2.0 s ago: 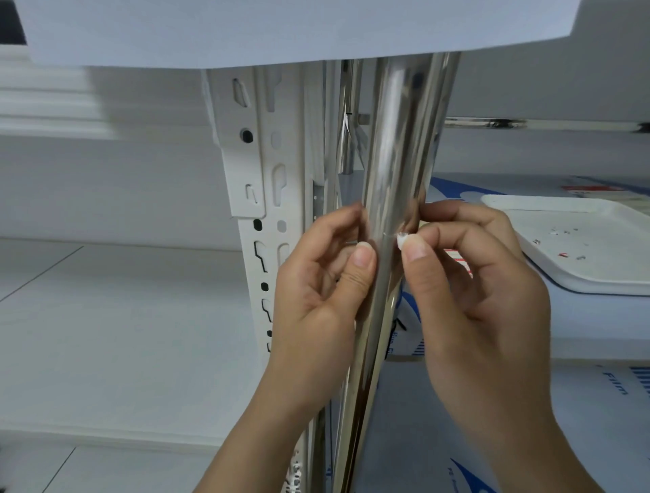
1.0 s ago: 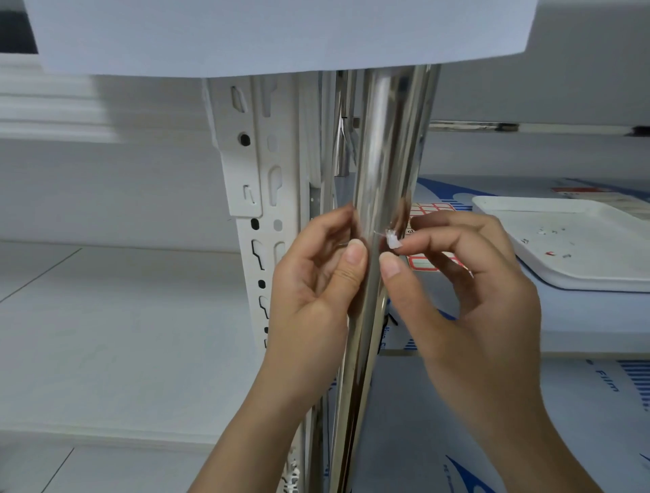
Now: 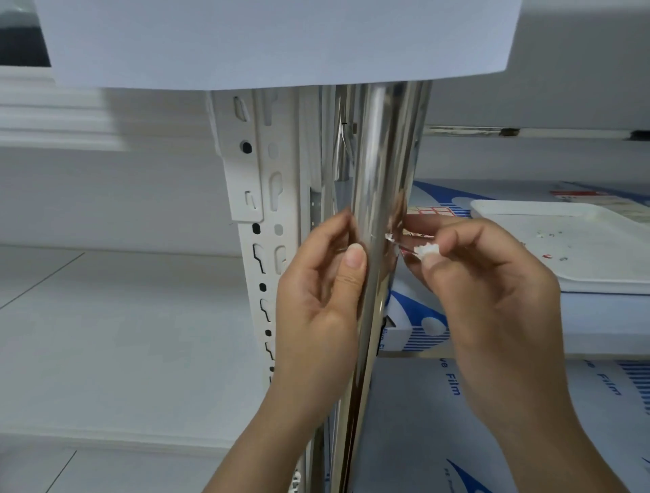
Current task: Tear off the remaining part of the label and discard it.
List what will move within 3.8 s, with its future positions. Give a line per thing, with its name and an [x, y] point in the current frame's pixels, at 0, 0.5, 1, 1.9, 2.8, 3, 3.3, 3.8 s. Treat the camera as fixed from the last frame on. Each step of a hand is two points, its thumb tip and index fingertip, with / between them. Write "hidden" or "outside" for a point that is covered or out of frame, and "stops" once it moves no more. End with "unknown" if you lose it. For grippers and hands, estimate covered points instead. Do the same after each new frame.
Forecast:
larger white label scrap: [427, 250] [468, 258] [534, 263] hidden hidden hidden hidden hidden
left hand: [359, 245]/[363, 205] [457, 298]/[465, 259] [514, 280]/[532, 257] [500, 238]/[531, 257] [542, 222]/[564, 237] [524, 222]/[556, 222] [560, 198]/[561, 194] [543, 205]/[556, 198]
right hand: [421, 262]/[423, 264] [477, 277]/[463, 272] [522, 266]/[533, 271] [538, 265]/[541, 233] [617, 219]/[599, 224] outside [623, 176]/[614, 227] [585, 200]/[575, 196]

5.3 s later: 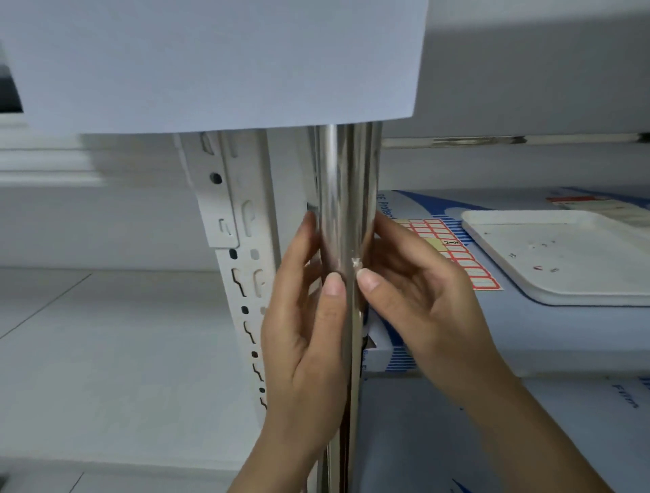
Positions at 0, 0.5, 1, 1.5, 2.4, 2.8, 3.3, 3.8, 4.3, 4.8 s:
left hand: [337, 274]/[320, 213] [344, 272]/[334, 215] [346, 279]/[335, 222] [348, 274]/[340, 218] [344, 274]/[336, 220] [339, 268]/[360, 237] [340, 265]/[353, 258] [343, 265]/[352, 263] [341, 272]/[357, 254] [341, 273]/[355, 259]
right hand: [355, 276]/[351, 212] [359, 270]/[353, 214] [364, 267]/[354, 220] [349, 268]/[357, 216] [356, 266]/[354, 214] [363, 272]/[352, 219] [377, 261]/[358, 214] [364, 268]/[352, 218] [348, 269]/[354, 219] [363, 268]/[354, 219]

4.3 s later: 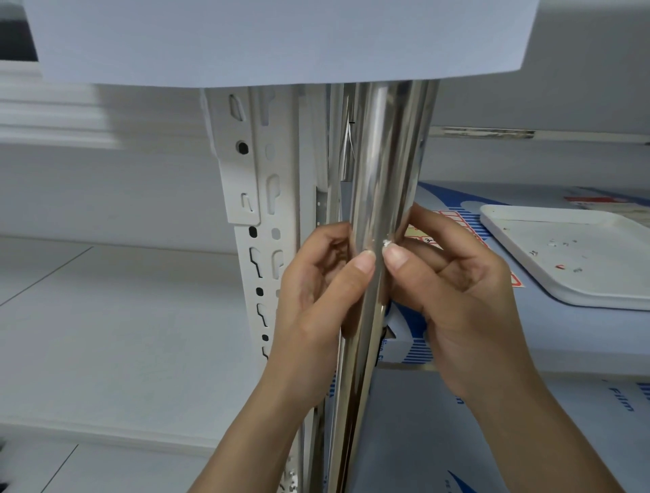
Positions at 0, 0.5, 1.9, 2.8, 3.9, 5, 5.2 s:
tiny white label scrap: [387, 244] [389, 246] [406, 257] [428, 254] stops
left hand: [372, 257]/[384, 240] [372, 258]/[382, 245] [377, 249]/[378, 240] [390, 241]/[364, 291] [396, 244]/[382, 274] [377, 246]/[377, 234] [369, 254]/[377, 228]
right hand: [379, 254]/[384, 202] [395, 255]/[383, 203] [405, 256]/[382, 204] [427, 259]/[389, 207] [429, 261]/[393, 209] [419, 261]/[384, 207] [412, 261]/[384, 205]

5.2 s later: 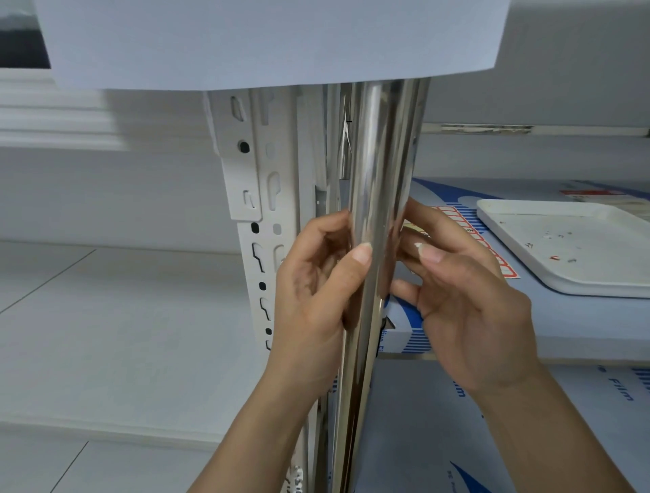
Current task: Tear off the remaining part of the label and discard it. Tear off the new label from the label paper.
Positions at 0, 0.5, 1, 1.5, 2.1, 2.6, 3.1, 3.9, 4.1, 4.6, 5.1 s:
tiny white label scrap: [418, 246] [419, 246] [419, 245] [419, 245] [419, 245] [422, 244] [509, 221] [628, 189] hidden hidden hidden
sheet of red-bordered labels: [466, 229] [466, 229] [466, 229] [466, 229] [466, 229] [466, 229] [466, 229] [466, 229] [466, 229] [485, 238] [470, 237]
left hand: [367, 246]/[374, 222] [366, 246]/[374, 222] [382, 248]/[368, 227] [386, 236]/[369, 228] [387, 247]/[372, 228] [381, 240]/[373, 223] [503, 298]/[511, 291] [537, 253]/[552, 234] [534, 235]/[544, 219] [484, 222]/[477, 207] [463, 240]/[443, 210]
right hand: [408, 252]/[381, 200] [419, 246]/[380, 198] [415, 254]/[384, 202] [412, 254]/[387, 202] [410, 256]/[386, 201] [419, 249]/[383, 196] [528, 233]/[503, 235] [625, 188]/[638, 201] [623, 183]/[623, 213] [612, 190]/[595, 208] [516, 226]/[513, 217]

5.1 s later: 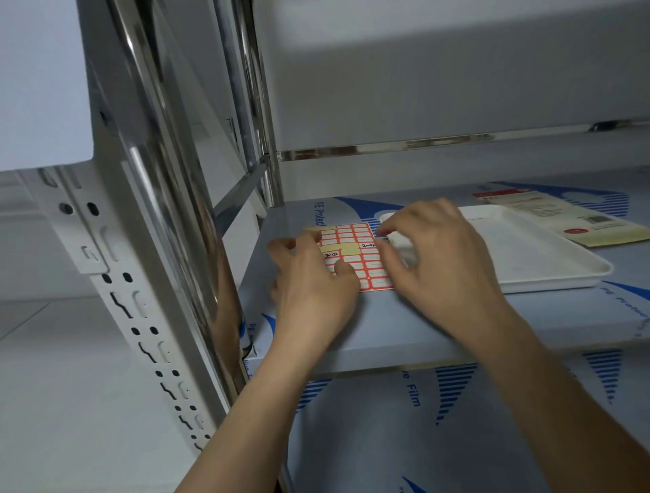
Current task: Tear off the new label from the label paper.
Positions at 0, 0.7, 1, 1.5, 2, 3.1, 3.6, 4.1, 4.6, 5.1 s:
sheet of red-bordered labels: [349, 255] [342, 253] [354, 245] [359, 222] [394, 245] [365, 227] [377, 227] [384, 204] [359, 207] [353, 212]
label marked 3-01: hidden hidden hidden [328, 180] [349, 218] [320, 234] [340, 229] [346, 226] [343, 219] [342, 218]
left hand: [341, 259]/[326, 232] [326, 265]/[325, 224] [323, 246]/[305, 199] [330, 232]/[301, 186] [337, 216]/[332, 203] [326, 239]/[332, 217] [344, 243]/[346, 230] [347, 247]/[345, 232] [342, 243]/[344, 231] [335, 238]/[344, 234]
right hand: [383, 240]/[384, 232] [366, 260]/[385, 276] [381, 253]/[393, 242] [400, 217]/[416, 182] [453, 213]/[433, 198] [407, 220]/[419, 182] [416, 214]/[428, 191] [354, 233]/[358, 229] [353, 221]/[356, 219] [349, 225]/[354, 221]

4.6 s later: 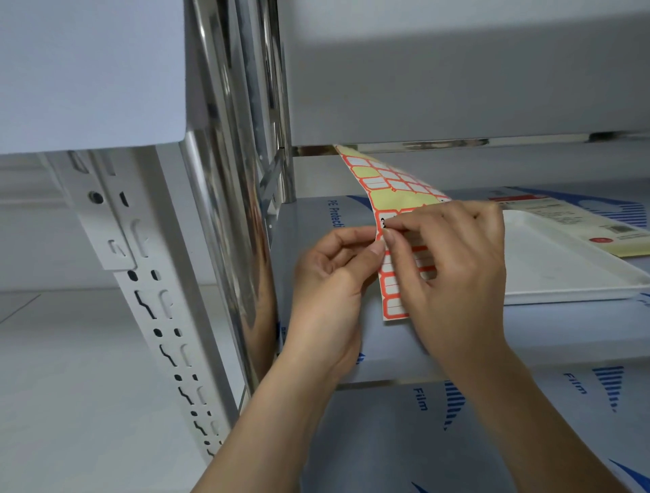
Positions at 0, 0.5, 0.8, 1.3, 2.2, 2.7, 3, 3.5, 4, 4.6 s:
sheet of red-bordered labels: [402, 208] [396, 213] [387, 209] [390, 214] [377, 219] [367, 219] [369, 222] [373, 222] [375, 221] [379, 221]
label marked 3-01: [386, 220] [386, 219] [385, 218] [384, 223] [392, 229] [387, 229] [390, 232] [393, 233] stops
left hand: [381, 245]/[384, 233] [375, 239]/[384, 236] [388, 244]/[388, 235] [381, 248]/[383, 242] [388, 249]/[387, 246] [388, 245]/[382, 245] [388, 251]/[388, 247] [401, 251]/[394, 249] [402, 253]/[393, 252] [397, 252]/[390, 248]
right hand: [397, 223]/[397, 220] [395, 226]/[396, 222] [402, 228]/[399, 224] [397, 235]/[395, 229] [404, 240]/[398, 237] [398, 239]/[395, 237] [403, 241]/[401, 241] [408, 241]/[404, 240] stops

